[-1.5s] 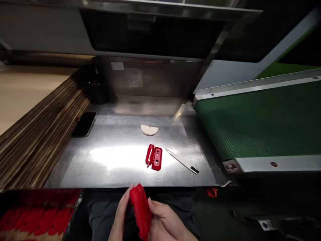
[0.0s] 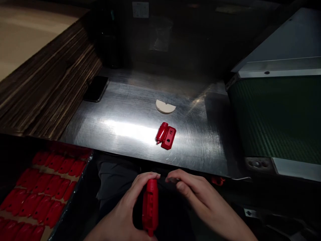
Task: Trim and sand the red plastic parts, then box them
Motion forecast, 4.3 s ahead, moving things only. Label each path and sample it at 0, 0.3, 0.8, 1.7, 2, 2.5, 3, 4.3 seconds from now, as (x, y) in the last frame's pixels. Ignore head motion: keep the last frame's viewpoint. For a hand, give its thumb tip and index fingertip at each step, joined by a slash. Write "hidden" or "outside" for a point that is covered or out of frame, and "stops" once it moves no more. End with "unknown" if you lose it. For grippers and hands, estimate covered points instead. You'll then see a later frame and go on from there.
red plastic part: (150, 206) (151, 212) (152, 209) (152, 209) (152, 209) (153, 206) (152, 202) (154, 194)
slim craft knife: (172, 180) (160, 189) hidden hidden hidden hidden hidden hidden
left hand: outside/(155, 176) outside/(153, 179) outside/(155, 177) (153, 231)/(160, 181) (153, 230)/(160, 181) (154, 228)/(161, 179) (154, 221)/(161, 175) (155, 216)/(160, 170)
right hand: (174, 182)/(169, 187) (161, 189)/(159, 198) (160, 188)/(162, 198) (161, 195)/(165, 204) (161, 196)/(167, 205) (161, 193)/(166, 202) (161, 188)/(166, 196) (166, 172)/(173, 187)

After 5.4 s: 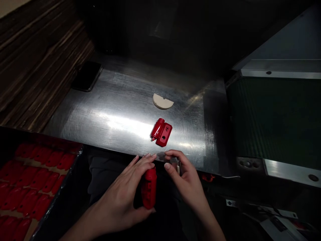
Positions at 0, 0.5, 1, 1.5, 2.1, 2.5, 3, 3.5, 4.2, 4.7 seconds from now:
red plastic part: (149, 187) (146, 173) (141, 170) (138, 156) (129, 156) (121, 153) (135, 160) (123, 158) (119, 152) (117, 152)
slim craft knife: (176, 165) (168, 171) (167, 169) (188, 134) (199, 136) stops
cream half-round sanding pad: (162, 102) (162, 102) (162, 102) (162, 102) (159, 101) (160, 122) (151, 152) (151, 152) (143, 153) (142, 161)
left hand: (150, 206)/(154, 165) (141, 187)/(135, 147) (137, 202)/(131, 138) (141, 172)/(142, 147) (136, 179)/(117, 135) (131, 172)/(108, 133) (139, 179)/(123, 140) (124, 176)/(115, 139) (132, 165)/(110, 139) (131, 163)/(110, 137)
right hand: (166, 161)/(165, 156) (149, 173)/(152, 171) (149, 163)/(150, 163) (185, 134)/(182, 128) (162, 103)/(163, 97) (155, 125)/(157, 122) (147, 151)/(142, 151) (149, 149)/(146, 148) (142, 161)/(141, 154) (141, 164)/(140, 160)

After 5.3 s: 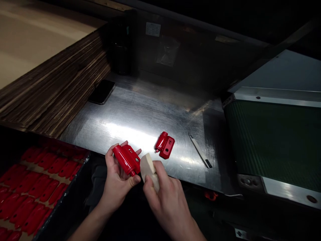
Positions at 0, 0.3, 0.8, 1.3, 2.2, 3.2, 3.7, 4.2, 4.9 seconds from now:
red plastic part: (127, 160) (126, 159) (126, 158) (127, 158) (122, 155) (118, 136) (119, 132) stops
red plastic part: (165, 145) (165, 145) (165, 145) (165, 145) (165, 145) (165, 145) (167, 145) (155, 170) (144, 175)
cream half-round sanding pad: (149, 170) (147, 173) (148, 167) (149, 166) (154, 161) (155, 120) (153, 115) stops
left hand: (139, 173)/(119, 146) (139, 173)/(118, 145) (138, 172)/(117, 145) (138, 172)/(119, 144) (121, 168)/(113, 139) (118, 148)/(116, 120) (112, 146)/(97, 123) (147, 186)/(147, 144) (138, 186)/(140, 151)
right hand: (148, 176)/(145, 173) (150, 178)/(145, 175) (151, 178)/(145, 175) (150, 174)/(146, 171) (154, 164)/(152, 163) (158, 123)/(156, 121) (161, 161)/(170, 136) (144, 196)/(154, 147) (177, 156)/(174, 146)

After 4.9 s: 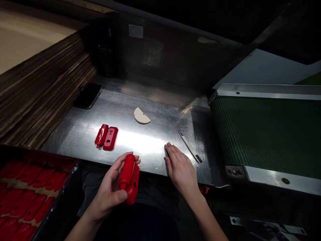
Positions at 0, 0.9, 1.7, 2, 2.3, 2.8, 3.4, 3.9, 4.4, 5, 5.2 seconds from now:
red plastic part: (129, 179) (135, 189) (143, 199) (142, 204) (140, 206) (141, 205) (141, 206) (142, 208) (142, 206) (138, 206) (137, 203)
slim craft knife: (190, 147) (190, 147) (171, 171) (155, 182) (151, 185) hidden hidden hidden hidden (155, 182) (153, 183)
left hand: (125, 191)/(129, 154) (130, 233)/(137, 163) (146, 231)/(149, 172) (146, 240)/(149, 175) outside/(149, 175) outside/(147, 174) (140, 235)/(149, 174) (139, 231)/(150, 178) (139, 223)/(152, 176) (133, 227)/(151, 172) (133, 229)/(149, 172)
right hand: (168, 155)/(165, 145) (204, 173)/(198, 172) (173, 170)/(164, 169) (155, 182)/(155, 194) (152, 183)/(156, 196) (152, 185)/(154, 195) (152, 186)/(152, 193) (154, 191)/(159, 202) (153, 188)/(151, 197) (153, 185)/(150, 189) (152, 185)/(149, 188)

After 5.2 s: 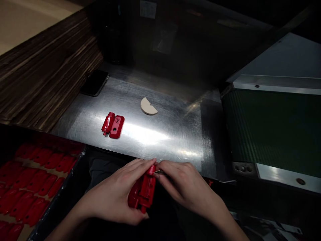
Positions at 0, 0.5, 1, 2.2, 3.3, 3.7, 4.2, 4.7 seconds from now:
slim craft knife: (158, 172) (156, 172) (170, 167) (162, 180) (167, 167) (171, 165) (173, 168) (176, 161)
left hand: (138, 212)/(156, 161) (136, 213)/(155, 162) (135, 216)/(155, 163) (140, 220)/(157, 164) (149, 219)/(156, 159) (143, 205)/(160, 165) (145, 205)/(157, 160) (145, 208)/(159, 164)
right hand: (158, 174)/(155, 177) (158, 175)/(159, 179) (169, 169)/(164, 173) (165, 180)/(158, 181) (165, 169)/(159, 171) (160, 162)/(166, 173) (157, 166)/(164, 176) (175, 161)/(168, 167)

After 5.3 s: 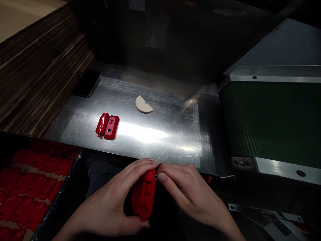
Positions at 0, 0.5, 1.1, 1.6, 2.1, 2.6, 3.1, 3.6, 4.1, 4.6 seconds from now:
red plastic part: (144, 194) (144, 195) (143, 196) (145, 197) (147, 198) (144, 193) (143, 185) (144, 186) (143, 185) (128, 164)
slim craft knife: (157, 175) (154, 178) hidden hidden hidden hidden (164, 172) (165, 169) (176, 126) (190, 141)
left hand: (144, 217)/(155, 163) (141, 217)/(153, 166) (138, 212)/(153, 166) (140, 214)/(155, 168) (142, 213)/(159, 169) (139, 207)/(155, 166) (140, 201)/(151, 159) (140, 195)/(156, 162) (140, 232)/(144, 156) (123, 185)/(128, 141)
right hand: (158, 174)/(164, 187) (157, 176)/(157, 187) (155, 180)/(154, 187) (157, 182)/(157, 190) (159, 182)/(157, 189) (160, 179)/(166, 194) (155, 175)/(150, 173) (159, 170)/(162, 178) (176, 133)/(172, 125) (140, 107)/(145, 104)

